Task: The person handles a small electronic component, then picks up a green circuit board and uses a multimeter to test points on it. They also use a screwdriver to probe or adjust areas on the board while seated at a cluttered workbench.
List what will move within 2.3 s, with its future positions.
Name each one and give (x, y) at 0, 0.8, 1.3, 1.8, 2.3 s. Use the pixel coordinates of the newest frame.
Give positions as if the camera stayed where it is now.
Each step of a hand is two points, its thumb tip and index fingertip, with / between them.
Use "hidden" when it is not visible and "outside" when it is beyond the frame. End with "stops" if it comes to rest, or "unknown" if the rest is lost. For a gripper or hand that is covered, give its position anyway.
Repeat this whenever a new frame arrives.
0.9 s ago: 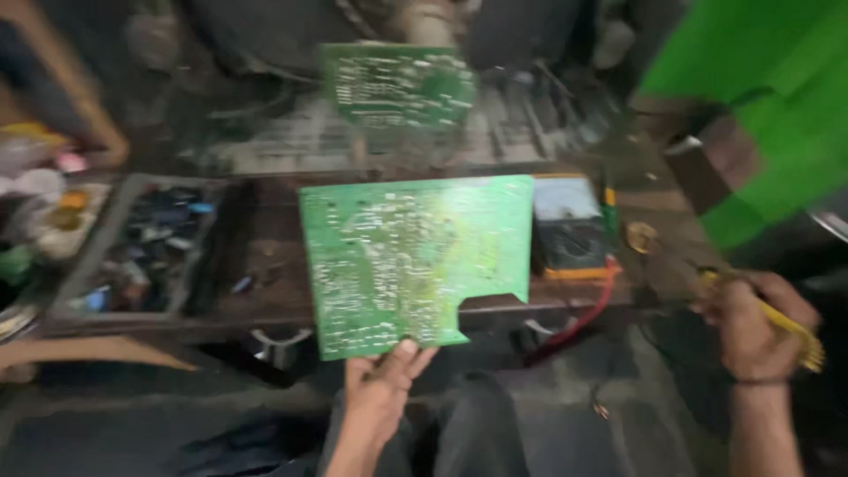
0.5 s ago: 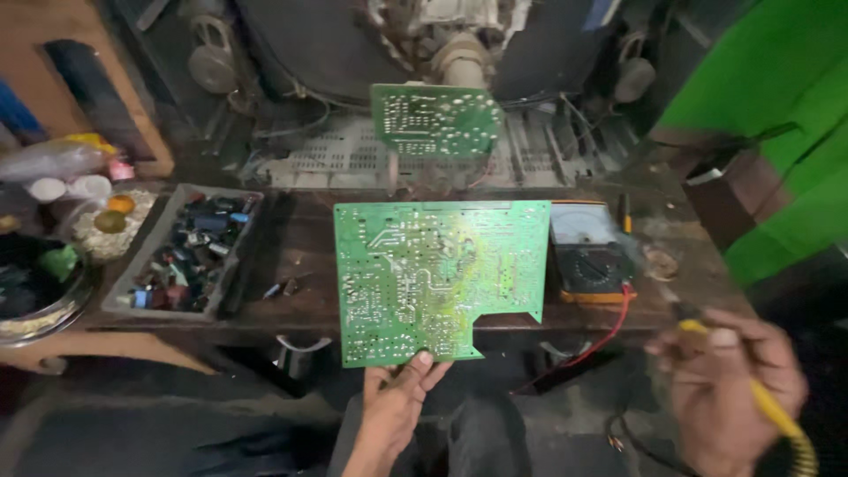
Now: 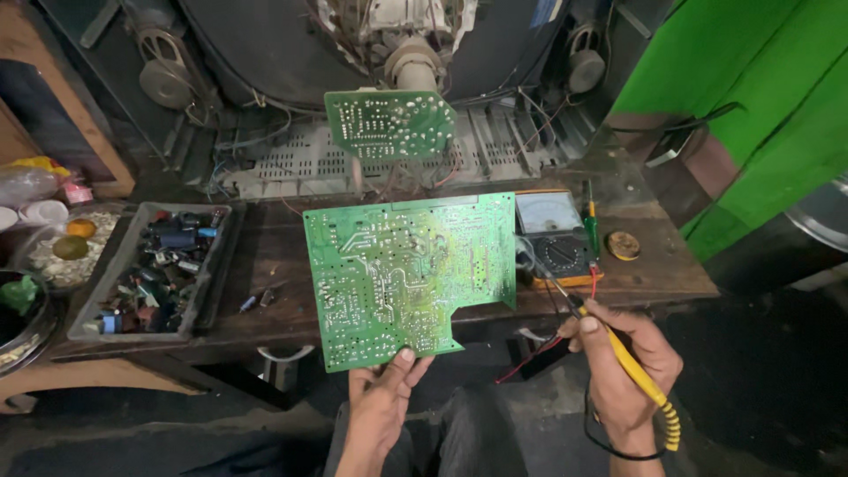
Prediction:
yellow-handled soldering iron: (604, 334) (576, 334) (578, 324) (576, 329) (576, 320)
right hand: (589, 321)/(590, 307) (569, 331)/(572, 315) (580, 323)/(577, 307) (572, 325)/(571, 310) (593, 313)/(580, 302)

